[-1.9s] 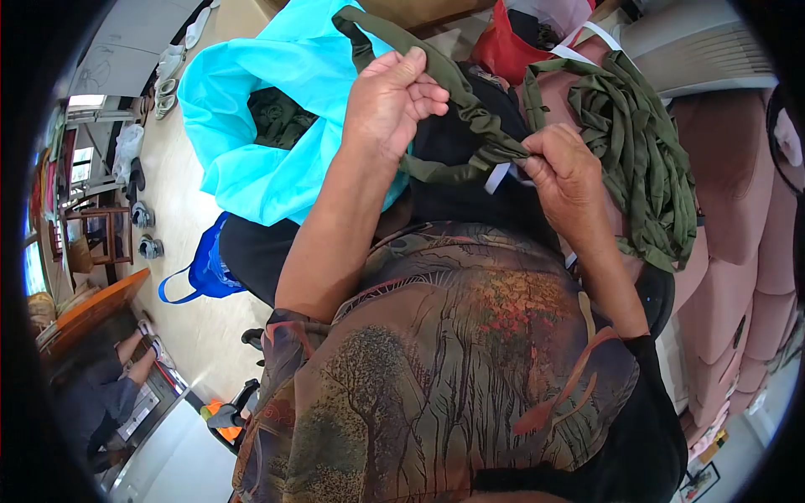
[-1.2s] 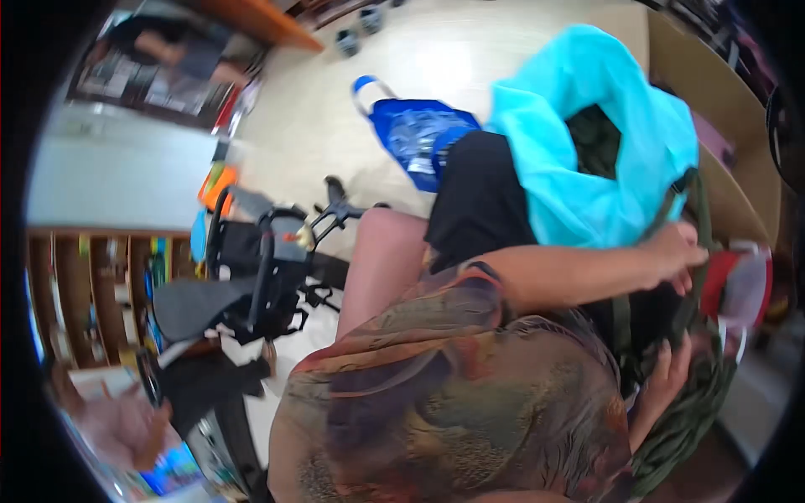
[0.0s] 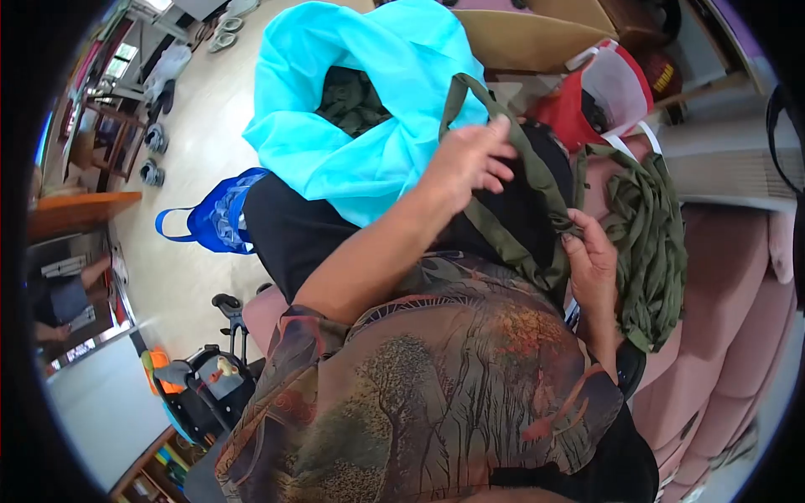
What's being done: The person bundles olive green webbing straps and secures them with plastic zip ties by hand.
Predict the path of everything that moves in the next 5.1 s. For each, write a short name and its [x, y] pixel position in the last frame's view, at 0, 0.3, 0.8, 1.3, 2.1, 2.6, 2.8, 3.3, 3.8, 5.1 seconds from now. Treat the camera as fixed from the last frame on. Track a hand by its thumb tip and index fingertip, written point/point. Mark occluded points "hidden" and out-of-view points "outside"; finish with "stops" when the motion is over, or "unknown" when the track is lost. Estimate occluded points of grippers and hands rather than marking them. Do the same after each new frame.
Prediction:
olive green fabric tube: [535, 170] [548, 201] [540, 178] [540, 174] [547, 222] [558, 210] [602, 159] [542, 144] [559, 138] [610, 193]
left hand: [505, 120]/[508, 143] [544, 180]/[534, 192] [523, 130]/[521, 139] [532, 123]/[528, 136] [557, 226]/[541, 242] [563, 183]/[558, 197] [612, 146]/[609, 150] [522, 60]/[532, 59] [546, 87]/[556, 92] [599, 122]/[591, 120]
right hand: [567, 237]/[564, 216] [561, 231]/[565, 206] [556, 226]/[567, 230] [579, 243]/[586, 219] [557, 254]/[558, 223] [563, 252]/[567, 220] [597, 208]/[614, 180] [567, 244]/[575, 233] [567, 209]/[572, 203] [607, 273]/[603, 260]

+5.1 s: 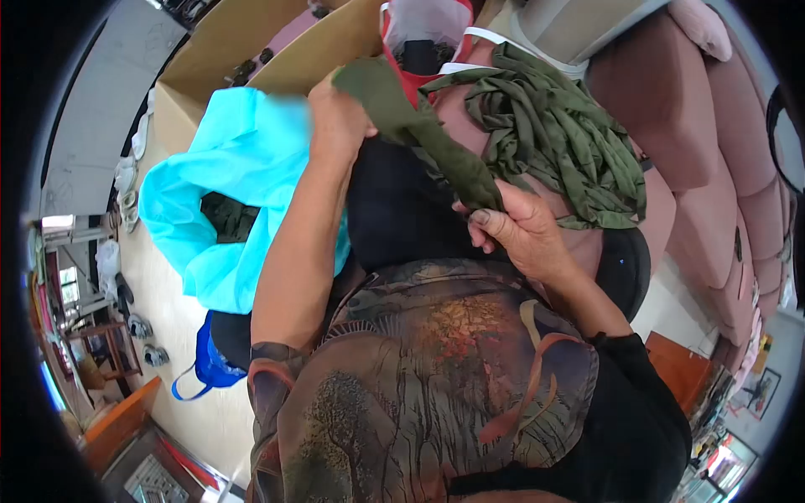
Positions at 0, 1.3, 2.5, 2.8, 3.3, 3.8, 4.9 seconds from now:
olive green fabric tube: [428, 136] [418, 189] [428, 175] [430, 172] [424, 173] [444, 179] [367, 161]
white elastic band: hidden [411, 128] [442, 161] [446, 160] [438, 161] [418, 141] hidden
thin metal threading rod: hidden hidden hidden hidden hidden [406, 125] [270, 141]
left hand: [379, 81]/[375, 85] [387, 151]/[387, 176] [407, 167]/[412, 187] [388, 149]/[399, 167] [369, 136]/[379, 147] [422, 169]/[425, 174] [249, 135]/[263, 133]
right hand: [473, 215]/[462, 204] [452, 232]/[434, 203] [452, 221]/[446, 185] [458, 219]/[450, 182] [457, 223]/[449, 183] [451, 211]/[452, 168] [419, 203]/[431, 192]

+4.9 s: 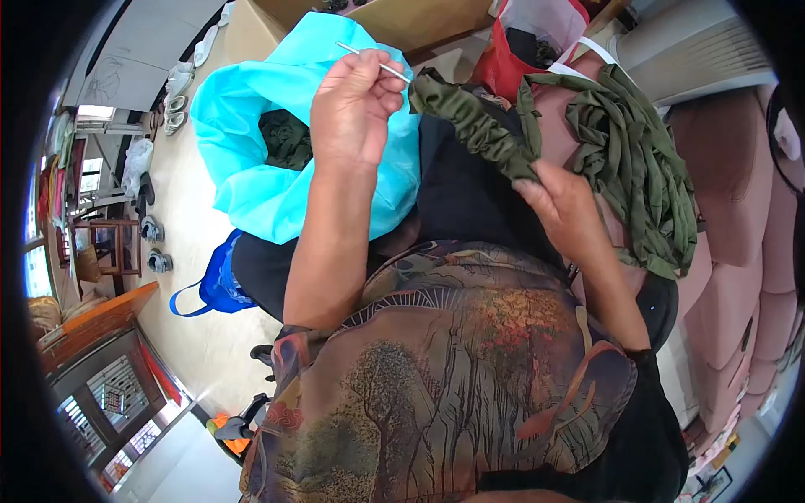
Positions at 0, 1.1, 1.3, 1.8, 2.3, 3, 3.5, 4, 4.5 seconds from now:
olive green fabric tube: [478, 128] [488, 160] [493, 151] [490, 174] [488, 187] [535, 207] [539, 144] [558, 157] [510, 162]
white elastic band: hidden [493, 120] [490, 123] [485, 128] [519, 141] [531, 137] [515, 128] [476, 136] [438, 146]
thin metal threading rod: [387, 69] [379, 80] [428, 74] [370, 93] [404, 110] [429, 148] [391, 141] [347, 135] [300, 132]
left hand: [367, 55]/[382, 59] [331, 52]/[347, 53] [393, 35]/[412, 44] [306, 61]/[319, 60] [325, 67]/[341, 69] [502, 204]/[519, 176] [524, 116]/[519, 127] [504, 123]/[496, 115] [409, 144]/[408, 144]
right hand: [518, 188]/[530, 181] [547, 207]/[563, 190] [483, 155]/[496, 111] [544, 237]/[559, 226] [493, 179]/[512, 183] [524, 177]/[519, 171] [553, 170]/[546, 129] [583, 166]/[562, 155] [560, 176]/[549, 174]

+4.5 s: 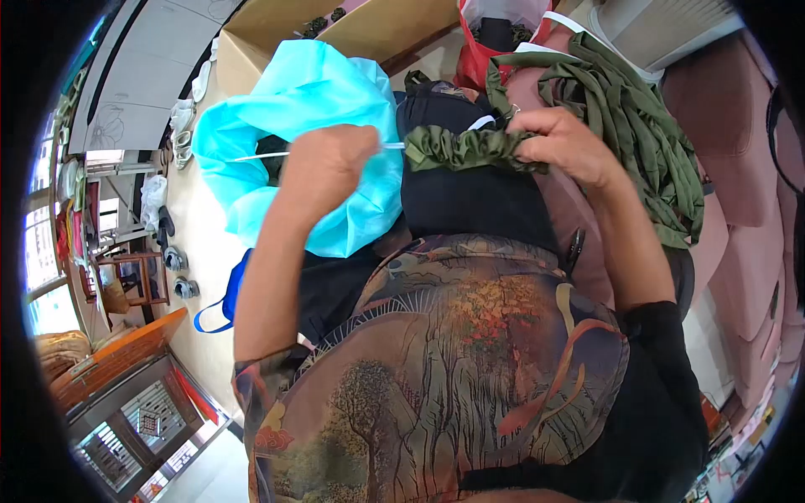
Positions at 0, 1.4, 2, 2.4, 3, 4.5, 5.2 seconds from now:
olive green fabric tube: [468, 148] [494, 93] [497, 134] [541, 143] [588, 157] [508, 171] [521, 155]
white elastic band: [392, 146] hidden [440, 129] [437, 142] [381, 94] [509, 135] [421, 186]
thin metal threading rod: [270, 156] [336, 134] [298, 164] [294, 161] hidden hidden [335, 187]
left hand: [369, 149]/[367, 149] [477, 103]/[451, 98] [437, 136]/[437, 114] [436, 135]/[432, 126] [175, 97]/[184, 97] [492, 163]/[487, 165] [344, 217]/[339, 223]
right hand: [521, 153]/[511, 153] [505, 145]/[491, 71] [514, 124]/[501, 94] [431, 135]/[440, 126] [580, 155]/[583, 151] [505, 184]/[511, 156] [532, 164]/[536, 149]

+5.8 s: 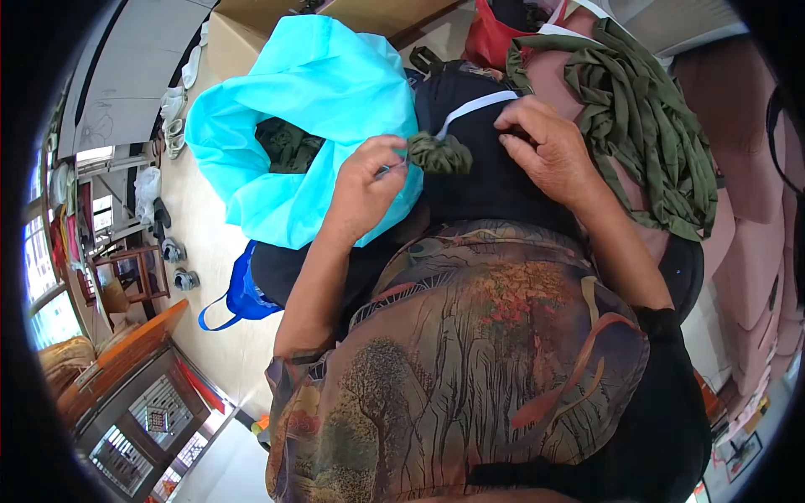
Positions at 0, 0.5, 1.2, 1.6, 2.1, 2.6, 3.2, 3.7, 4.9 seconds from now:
olive green fabric tube: [439, 153] [471, 164] [503, 129] [505, 135] [500, 128] [506, 123] [499, 128] [497, 127] [512, 127]
white elastic band: [475, 106] [423, 147] [446, 131] [408, 220] hidden hidden hidden hidden hidden
left hand: [400, 171]/[397, 170] [362, 142]/[381, 154] [435, 144]/[430, 124] [498, 147]/[496, 127] [488, 130]/[484, 125] [498, 139]/[498, 116] [490, 146]/[492, 120] [503, 132]/[502, 125] [496, 126]/[495, 106]
right hand: [512, 141]/[508, 129] [547, 140]/[538, 135] [513, 147]/[509, 114] [514, 145]/[509, 112] [518, 150]/[520, 131] [520, 129]/[524, 95] [524, 130]/[522, 106] [528, 138]/[527, 113] [543, 132]/[543, 124]

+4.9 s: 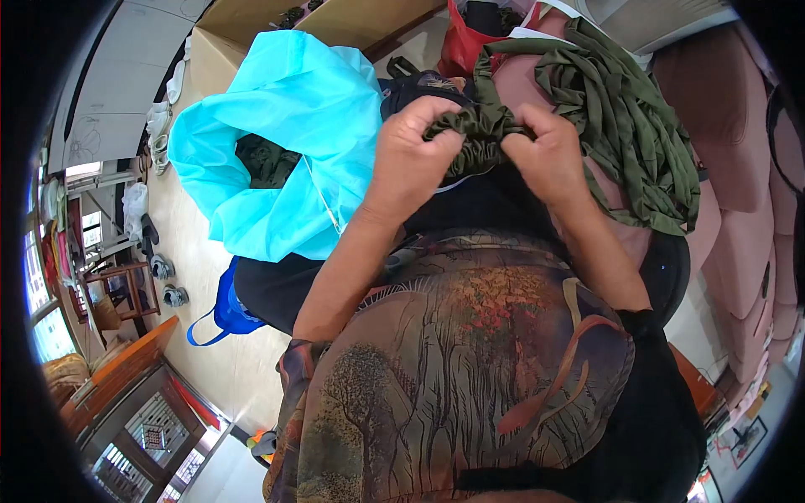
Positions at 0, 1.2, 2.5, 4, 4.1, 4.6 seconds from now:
olive green fabric tube: [477, 133] [503, 134] hidden [508, 219] [519, 217] [569, 188]
white elastic band: hidden [476, 164] [399, 145] [483, 228] [486, 230] [490, 218]
thin metal threading rod: [323, 199] [323, 199] [301, 177] [331, 175] stops
left hand: [460, 134]/[459, 114] [478, 157]/[479, 167] [248, 165]/[256, 157] [469, 232]/[472, 234] [466, 240]/[467, 241] [424, 250]/[424, 252]
right hand: [510, 136]/[509, 129] [516, 155]/[504, 125] [540, 155]/[547, 154] [522, 226]/[526, 206] [531, 224]/[535, 204] [568, 190]/[576, 179]

